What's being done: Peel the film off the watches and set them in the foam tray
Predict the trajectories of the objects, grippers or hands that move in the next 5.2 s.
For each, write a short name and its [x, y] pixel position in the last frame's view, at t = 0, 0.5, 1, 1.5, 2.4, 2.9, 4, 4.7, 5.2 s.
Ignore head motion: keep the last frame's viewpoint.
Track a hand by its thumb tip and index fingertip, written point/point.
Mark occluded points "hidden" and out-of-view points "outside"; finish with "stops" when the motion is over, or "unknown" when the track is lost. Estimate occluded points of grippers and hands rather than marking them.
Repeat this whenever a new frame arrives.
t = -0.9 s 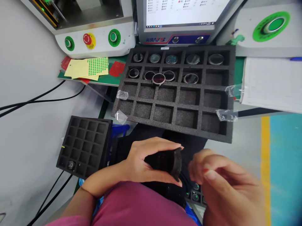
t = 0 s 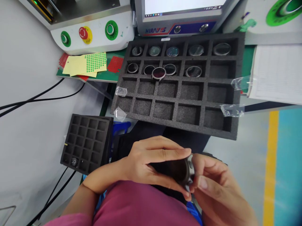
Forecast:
round black smartwatch: [188, 172] [186, 159] [211, 137] [211, 151] [218, 158] [225, 165] [214, 170] hidden [144, 76]
left hand: [189, 197]/[201, 153] [188, 177]/[203, 146] unknown
right hand: [197, 181]/[198, 185] [198, 169]/[191, 153] [263, 146]/[229, 130] [225, 149]/[207, 142] [245, 156]/[239, 161] [260, 168]/[243, 168] [235, 180]/[226, 174] unknown

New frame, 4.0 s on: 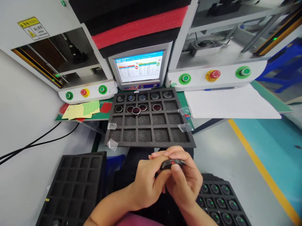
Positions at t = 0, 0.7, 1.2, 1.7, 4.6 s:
round black smartwatch: [172, 164] [148, 194] [125, 120] [163, 103] [150, 92]
round silver-rimmed smartwatch: [136, 111] [136, 111] [136, 111] [139, 107] [131, 98]
round black smartwatch: hidden hidden [84, 68] [84, 68] [105, 107]
round black smartwatch: [204, 44] [204, 44] hidden hidden [212, 79]
left hand: [172, 168]/[178, 169] [136, 176]/[157, 197] [119, 113]/[135, 125] [134, 115]/[137, 112] [102, 104]/[105, 99]
right hand: [175, 163]/[169, 160] [145, 207]/[161, 192] [122, 125]/[129, 111] [158, 104]/[168, 98] [205, 82]/[205, 85]

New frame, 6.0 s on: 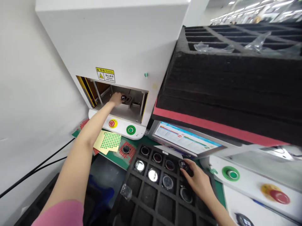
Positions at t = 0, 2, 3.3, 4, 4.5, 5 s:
round black smartwatch: [185, 167] outside outside hidden hidden hidden
round black smartwatch: [126, 149] [126, 149] [127, 149] outside outside outside
left hand: [126, 100]/[125, 97] [133, 97]/[130, 93] [132, 149]/[129, 144] outside outside outside
right hand: [183, 167]/[183, 161] outside/[296, 133] outside outside outside outside

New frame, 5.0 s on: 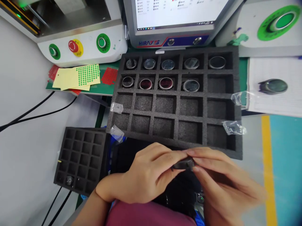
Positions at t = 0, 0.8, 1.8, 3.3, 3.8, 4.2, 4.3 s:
round black smartwatch: [183, 164] [183, 168] [174, 134] hidden hidden hidden hidden
round black smartwatch: [274, 87] [274, 87] [274, 87] [274, 87] [274, 87] [281, 69] [269, 74]
left hand: [181, 170]/[191, 157] [177, 171]/[189, 162] [179, 133]/[170, 136] unknown
right hand: [189, 164]/[194, 162] [193, 168]/[195, 174] [251, 120]/[270, 113] unknown

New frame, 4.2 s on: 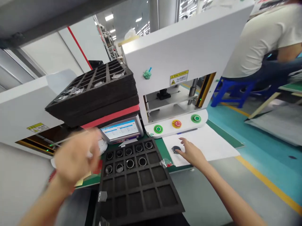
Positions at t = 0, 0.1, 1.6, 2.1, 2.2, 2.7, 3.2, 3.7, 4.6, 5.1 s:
round black smartwatch: [176, 149] [178, 150] [134, 207] [133, 206] [134, 206] [132, 205] [133, 204] [138, 199] [129, 178] [138, 181]
piece of clear tape: hidden hidden [164, 168] [164, 168] [164, 168] [164, 168] [164, 168] [164, 168] [167, 167] [143, 184]
left hand: [96, 135]/[95, 124] [115, 175]/[117, 168] [121, 211]/[123, 199] [122, 210]/[127, 200] [123, 210]/[128, 200] [122, 208]/[126, 199] [123, 206]/[125, 196] [132, 197]/[134, 192] [127, 176]/[127, 178] [133, 176]/[140, 178]
right hand: [176, 146]/[179, 143] [174, 145]/[177, 142] [134, 210]/[128, 201] [128, 197]/[124, 195] [131, 200]/[125, 196] [132, 197]/[126, 200] [135, 198]/[128, 209] [143, 199]/[131, 198] [167, 161]/[173, 154] [144, 180]/[151, 168]

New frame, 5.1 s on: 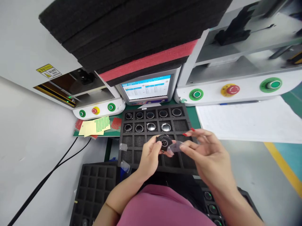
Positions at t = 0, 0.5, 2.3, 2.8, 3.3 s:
round dark smartwatch with clear film: [84, 222] hidden outside outside [92, 173]
left hand: [166, 139]/[169, 141] [171, 144]/[173, 143] outside [87, 225]/outside [105, 165]/[107, 166]
right hand: [182, 146]/[193, 134] [173, 143]/[188, 132] unknown

